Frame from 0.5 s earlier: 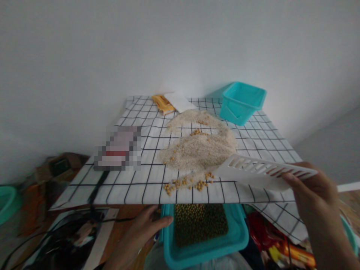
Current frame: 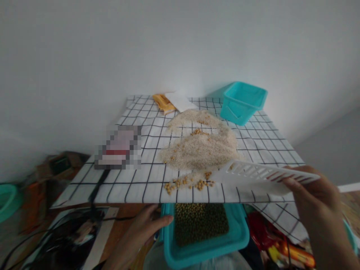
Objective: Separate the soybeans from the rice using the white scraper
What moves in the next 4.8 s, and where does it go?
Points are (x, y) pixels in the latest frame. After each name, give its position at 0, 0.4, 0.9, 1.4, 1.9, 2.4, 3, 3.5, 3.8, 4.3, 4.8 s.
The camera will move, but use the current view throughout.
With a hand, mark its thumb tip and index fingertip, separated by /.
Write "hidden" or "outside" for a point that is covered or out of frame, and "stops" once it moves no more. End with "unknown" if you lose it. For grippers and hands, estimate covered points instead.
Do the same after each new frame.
white slotted scraper: (267, 178) (265, 174) (257, 179) (252, 177) (248, 178) (245, 178) (238, 178) (236, 179) (232, 183) (228, 180) (224, 177)
teal tub of beans: (204, 230) (203, 230) (203, 230) (204, 231) (203, 230) (203, 229) (202, 229) (202, 228) (201, 228) (199, 227) (196, 226)
cluster of yellow soybeans: (190, 184) (189, 184) (189, 184) (188, 184) (188, 186) (188, 187) (188, 188) (189, 189) (188, 190) (176, 186) (174, 187)
left hand: (172, 215)/(174, 207) (172, 216)/(174, 208) (173, 215)/(174, 208) (172, 217)/(173, 211) (172, 216)/(172, 211) (171, 217)/(172, 210) (171, 217)/(171, 209) (170, 217)/(170, 209) (169, 216)/(169, 205) (168, 219)/(169, 209) (165, 217)/(164, 214)
right hand: (281, 177)/(282, 175) (283, 175)/(284, 173) (276, 178)/(276, 176) (270, 176)/(272, 174) (265, 177)/(267, 173) (264, 179)/(266, 173) (257, 177)/(257, 173) (254, 178)/(254, 173) (249, 180)/(248, 179) (246, 179)/(246, 177) (240, 177)/(241, 174)

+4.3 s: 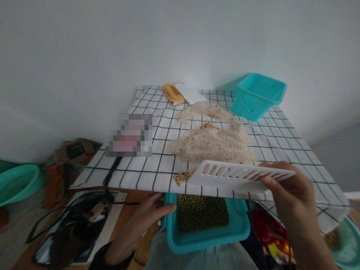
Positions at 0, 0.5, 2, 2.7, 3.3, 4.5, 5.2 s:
white slotted scraper: (238, 175) (235, 173) (219, 167) (218, 178) (235, 173) (247, 160) (249, 158)
teal tub of beans: (205, 218) (202, 217) (197, 214) (194, 213) (202, 217) stops
cluster of yellow soybeans: (183, 178) (180, 178) (178, 180) (177, 199) hidden hidden hidden
left hand: (176, 208)/(176, 198) (173, 205)/(172, 202) (167, 205)/(167, 200) (165, 201)/(166, 196) (173, 206)/(172, 204) (173, 204)/(171, 202) (172, 206)/(171, 201)
right hand: (259, 176)/(258, 174) (252, 173)/(253, 170) (235, 167)/(237, 168) (236, 174)/(236, 174) (252, 171)/(256, 170) (265, 159)/(270, 160) (264, 158)/(269, 159)

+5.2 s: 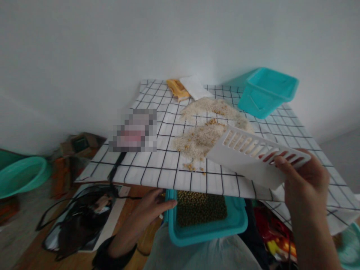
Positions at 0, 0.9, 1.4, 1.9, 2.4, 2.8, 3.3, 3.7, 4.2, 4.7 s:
white slotted scraper: (256, 157) (258, 159) (254, 167) (254, 171) (253, 160) (246, 162) (247, 168) (244, 162) (241, 162) (244, 161)
right hand: (273, 157)/(279, 158) (277, 159)/(282, 159) (274, 165)/(280, 165) (274, 167)/(279, 168) (272, 160)/(276, 161) (263, 160)/(269, 159) (266, 163)/(271, 164) (264, 160)/(269, 160) (259, 160)/(265, 160) (264, 159)/(269, 158)

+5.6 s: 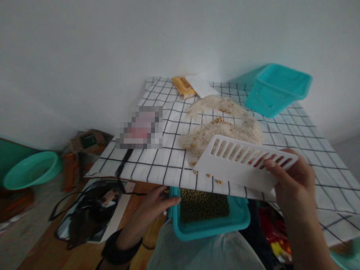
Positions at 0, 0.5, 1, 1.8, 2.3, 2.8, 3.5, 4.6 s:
white slotted scraper: (243, 163) (247, 157) (244, 156) (237, 160) (234, 159) (237, 156) (238, 150) (236, 157)
right hand: (264, 161)/(270, 162) (267, 155)/(273, 157) (263, 154)/(270, 156) (257, 158)/(262, 156) (255, 156)/(260, 157) (257, 153)/(263, 154) (256, 149)/(260, 152) (256, 156)/(260, 157)

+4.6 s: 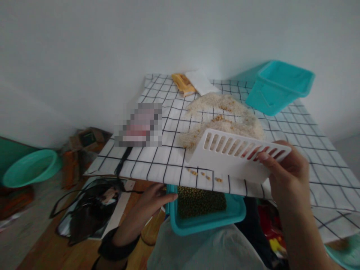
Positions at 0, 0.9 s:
white slotted scraper: (236, 155) (240, 176)
right hand: (256, 154)/(260, 155) (263, 171)/(263, 170)

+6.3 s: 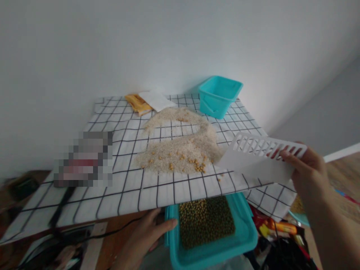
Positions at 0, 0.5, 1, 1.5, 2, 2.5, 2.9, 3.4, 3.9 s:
white slotted scraper: (260, 157) (259, 169) (257, 157) (249, 159) (247, 160) (245, 162) (242, 156) (245, 161) (247, 165)
teal tub of beans: (209, 227) (211, 226) (210, 226) (208, 227) (207, 227) (201, 227) (206, 227) stops
left hand: (178, 218)/(175, 214) (178, 219)/(174, 214) (177, 219)/(173, 215) (175, 220)/(174, 213) (173, 220)/(172, 213) (169, 218)/(169, 211) (173, 219)/(171, 211) (170, 220)/(169, 209) (171, 222)/(169, 211)
right hand: (278, 152)/(281, 150) (280, 161)/(282, 161) (274, 152)/(276, 152) (267, 152)/(269, 151) (264, 153)/(269, 151) (262, 156)/(267, 153) (257, 149)/(260, 147) (263, 153)/(266, 150) (265, 157)/(267, 157)

